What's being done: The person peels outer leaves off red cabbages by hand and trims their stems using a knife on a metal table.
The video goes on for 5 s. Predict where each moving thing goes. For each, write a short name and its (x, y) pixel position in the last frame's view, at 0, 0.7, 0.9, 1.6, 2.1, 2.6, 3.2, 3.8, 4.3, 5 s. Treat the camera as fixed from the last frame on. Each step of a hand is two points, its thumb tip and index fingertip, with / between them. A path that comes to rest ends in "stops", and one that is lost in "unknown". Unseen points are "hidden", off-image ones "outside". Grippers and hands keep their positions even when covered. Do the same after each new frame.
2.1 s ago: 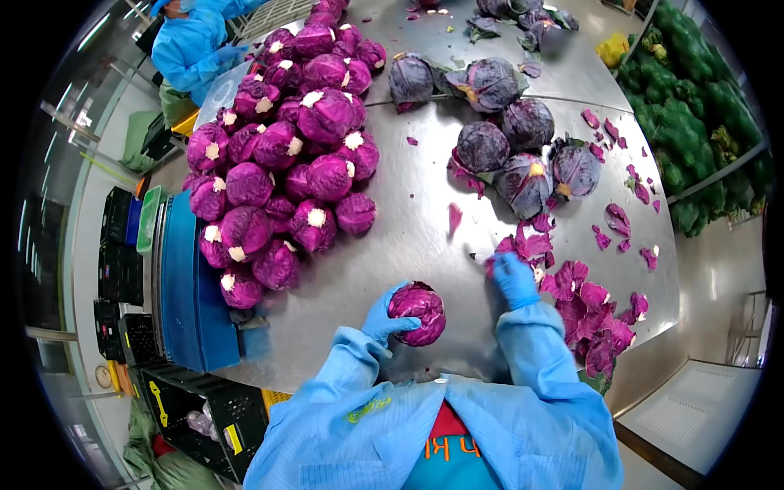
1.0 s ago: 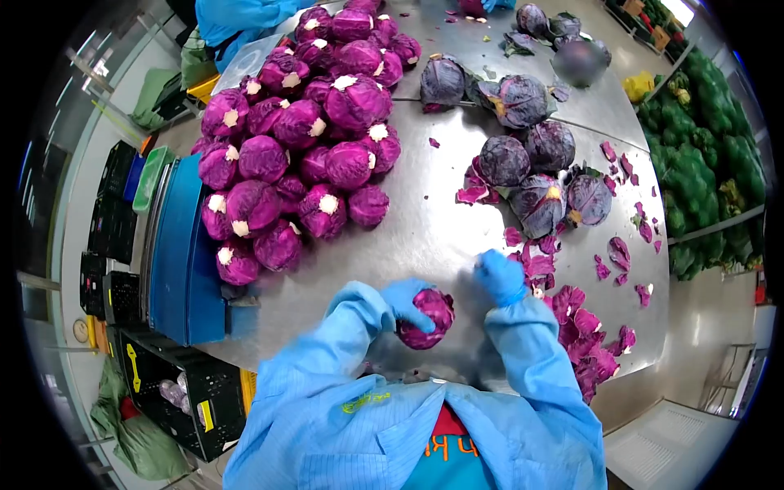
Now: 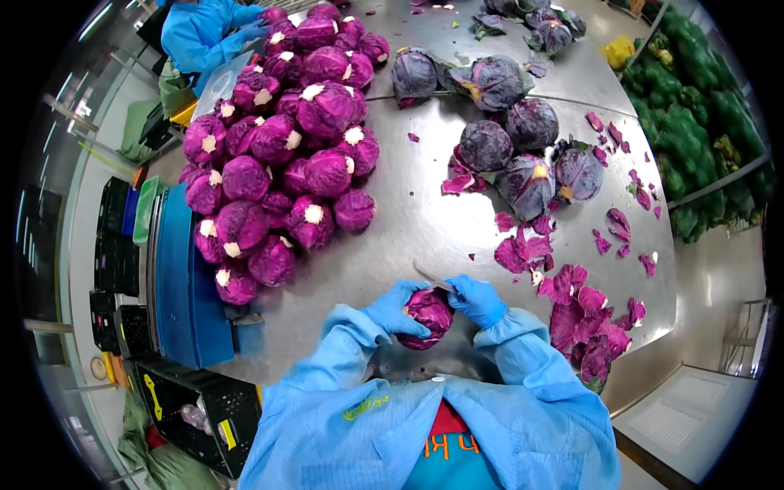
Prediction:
small red cabbage: (424, 316) (431, 316) (431, 315) (445, 316) (424, 323) (439, 315) (444, 308) (442, 295) (439, 294) (436, 284)
curved knife with wooden handle: (441, 283) (471, 287) (453, 278) (623, 266) (546, 275) (461, 282) (462, 274) (463, 266) (467, 266) (473, 265)
left hand: (427, 335)/(428, 290) (423, 337)/(432, 292) (425, 334)/(429, 284) (455, 328)/(447, 285) (421, 346)/(418, 291) (448, 342)/(435, 283) (451, 332)/(427, 275) (450, 312)/(422, 262) (446, 292)/(415, 266) (445, 278)/(411, 265)
right hand: (448, 297)/(444, 282) (460, 294)/(457, 275) (454, 305)/(451, 291) (604, 272)/(604, 266) (446, 314)/(444, 298) (450, 304)/(461, 301) (480, 299)/(486, 287) (461, 279)/(463, 271) (471, 289)/(481, 287) (464, 284)/(470, 273)

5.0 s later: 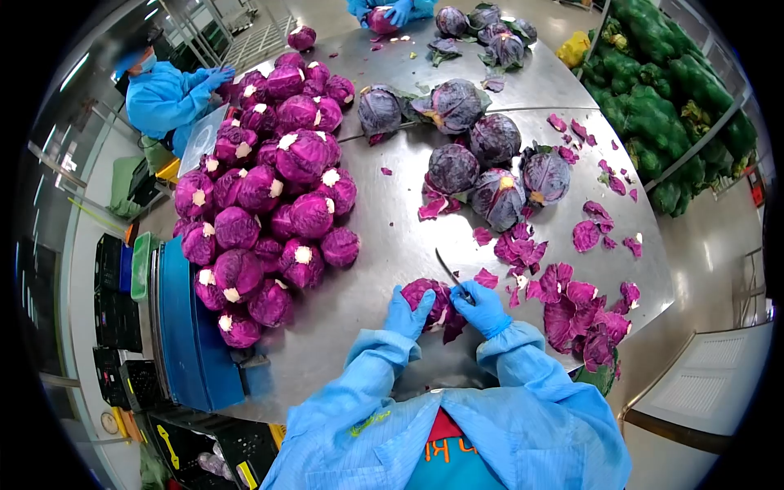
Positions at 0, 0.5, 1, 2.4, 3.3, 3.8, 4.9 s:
small red cabbage: (425, 304) (432, 283) (435, 279) (438, 277) (431, 269) (440, 276) (440, 279)
curved knife with wooden handle: (456, 281) (444, 259) (438, 261) (441, 260) (502, 281) (449, 266) (463, 256)
left hand: (432, 296)/(400, 290) (444, 315)/(425, 258) (448, 301)/(434, 251) (445, 300)/(446, 259) (442, 293)/(422, 240) (455, 295)/(433, 251) (456, 296)/(421, 256)
right hand: (450, 299)/(455, 288) (442, 299)/(445, 271) (448, 297)/(450, 266) (447, 296)/(457, 269) (493, 309)/(503, 305) (442, 287)/(451, 269) (448, 282)/(457, 275)

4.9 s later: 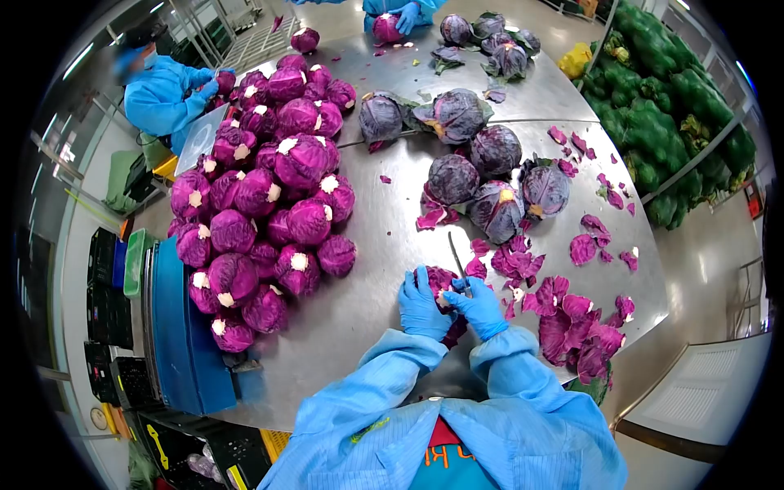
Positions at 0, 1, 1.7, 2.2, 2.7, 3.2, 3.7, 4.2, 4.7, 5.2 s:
small red cabbage: (437, 290) (438, 287) (428, 303) (428, 302) (432, 311) (409, 299) (437, 330) (422, 317) (425, 306) (429, 300)
curved knife with wooden handle: (461, 268) hidden (454, 281) (448, 280) (508, 289) (484, 297) (457, 306) (529, 283) (425, 309) (496, 276)
left hand: (452, 308)/(419, 267) (451, 304)/(420, 262) (441, 326)/(409, 285) (440, 322)/(411, 287) (433, 325)/(413, 288) (376, 299)/(406, 282) (412, 307)/(442, 311) (395, 303)/(428, 300) (406, 302)/(421, 296) (446, 324)/(421, 275)
right hand: (445, 294)/(454, 287) (445, 355)/(437, 349) (448, 297)/(455, 287) (446, 296)/(452, 290) (485, 293)/(482, 303) (560, 291)/(570, 280) (457, 320)/(452, 303) (512, 277)/(516, 265) (420, 332)/(426, 293) (482, 271)/(479, 266)

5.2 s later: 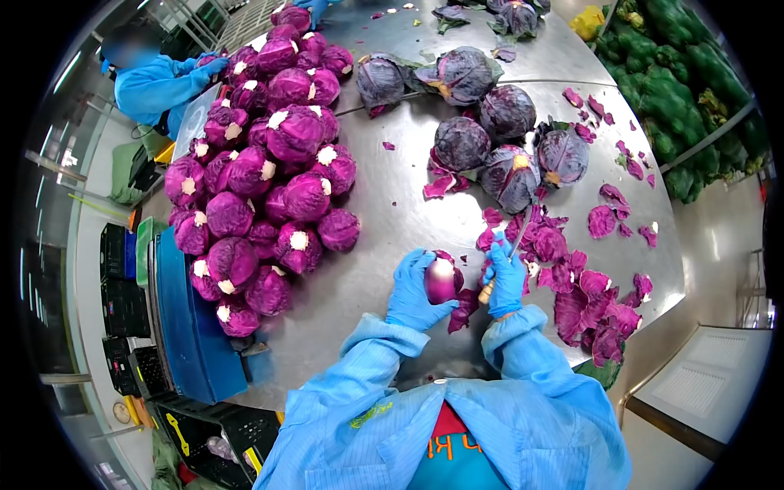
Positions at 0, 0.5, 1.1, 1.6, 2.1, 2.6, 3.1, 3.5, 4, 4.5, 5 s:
small red cabbage: (437, 278) (408, 269) (449, 281) (455, 297) (447, 301) (442, 300) (472, 305) (476, 298) stops
curved knife with wooden handle: (510, 251) (518, 258) (586, 356) (486, 314) (563, 273) (487, 301) (496, 304) (491, 317) (495, 296) (487, 308) (486, 292)
heap of purple cabbage leaves: (592, 309) (592, 309) (623, 352) hidden hidden hidden hidden hidden hidden hidden hidden
left hand: (456, 304)/(428, 251) (385, 261)/(400, 253) (419, 276)/(442, 264) (443, 304)/(449, 278) (408, 297)/(444, 278) (433, 321)/(428, 276) (486, 328)/(461, 282) (493, 325)/(458, 274) (494, 323)/(469, 270) stops
right hand: (495, 246)/(491, 240) (516, 242)/(515, 232) (604, 339)/(611, 331) (478, 328)/(486, 295) (550, 267)/(555, 255) (478, 304)/(482, 286) (502, 317)/(502, 322) (492, 330)/(505, 331) (499, 309)/(511, 315) (493, 317)/(495, 324) (492, 298)/(493, 321)

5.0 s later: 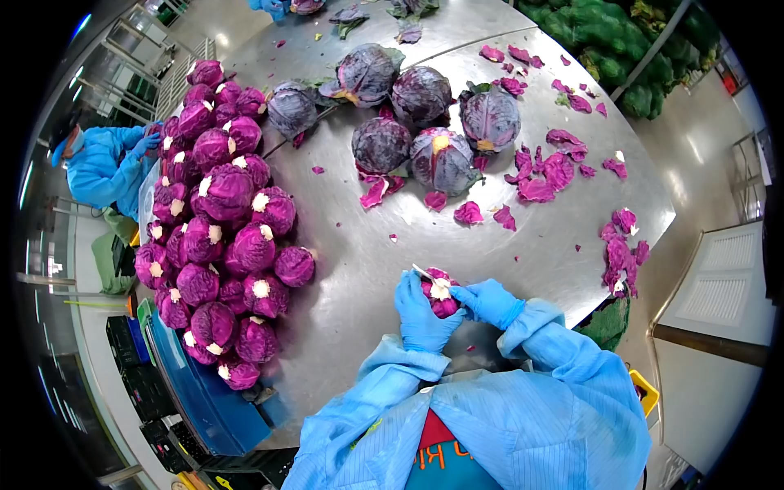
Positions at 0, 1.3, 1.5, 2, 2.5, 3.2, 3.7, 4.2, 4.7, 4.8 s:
small red cabbage: (437, 293) (431, 294) (434, 293) (418, 326) (419, 315) (418, 307) stops
curved knife with wooden handle: (446, 285) (437, 277) (437, 272) (518, 231) (424, 302) (441, 292) (453, 312) (482, 297) (441, 283) (433, 280)
curved magenta cabbage leaf: hidden hidden hidden (497, 261) (516, 249) stops
left hand: (464, 309)/(416, 271) (460, 299)/(438, 282) (458, 293)/(433, 276) (431, 349)/(403, 302) (431, 346)/(404, 284) (432, 335)/(406, 277) (427, 325)/(397, 275) (433, 318)/(394, 276) (425, 315)/(388, 281) (426, 318)/(391, 283)
right hand: (451, 291)/(464, 311) (445, 300)/(446, 284) (445, 294)/(441, 274) (515, 252)/(520, 236) (435, 329)/(417, 294) (438, 317)/(439, 295) (449, 318)/(444, 307) (467, 302)/(467, 291) (446, 301)/(459, 261) (427, 311)/(434, 274)

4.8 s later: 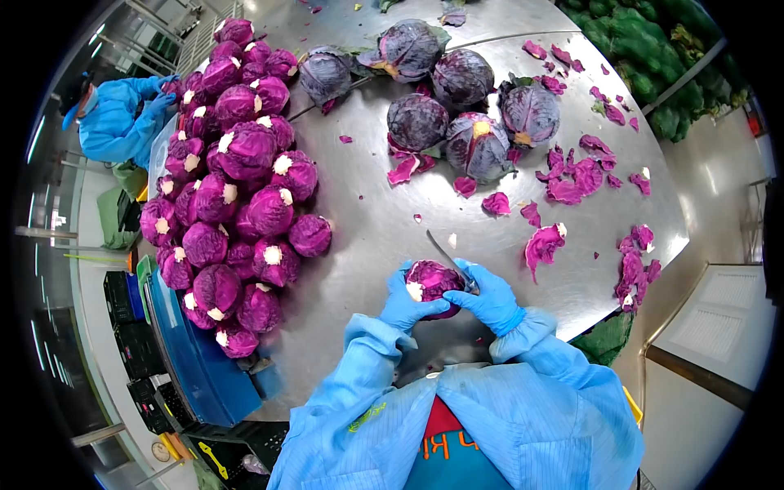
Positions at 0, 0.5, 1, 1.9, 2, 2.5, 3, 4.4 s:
small red cabbage: (434, 289) (431, 290) (424, 290) (422, 295) (422, 294) (420, 302) (411, 307) (432, 309)
curved knife with wooden handle: (457, 267) (473, 284) (449, 250) (451, 277) (457, 269) (484, 265) (458, 295) (442, 265)
left hand: (443, 304)/(410, 265) (441, 306)/(428, 269) (429, 306)/(423, 268) (423, 306)/(417, 283) (424, 306)/(417, 284) (417, 319)/(408, 294) (385, 313)/(411, 288) (425, 296)/(435, 287)
right hand: (448, 298)/(458, 261) (456, 294)/(457, 273) (450, 290)/(448, 250) (459, 299)/(452, 278) (458, 292)/(451, 274) (464, 275)/(468, 253) (431, 313)/(435, 282) (446, 294)/(438, 272)

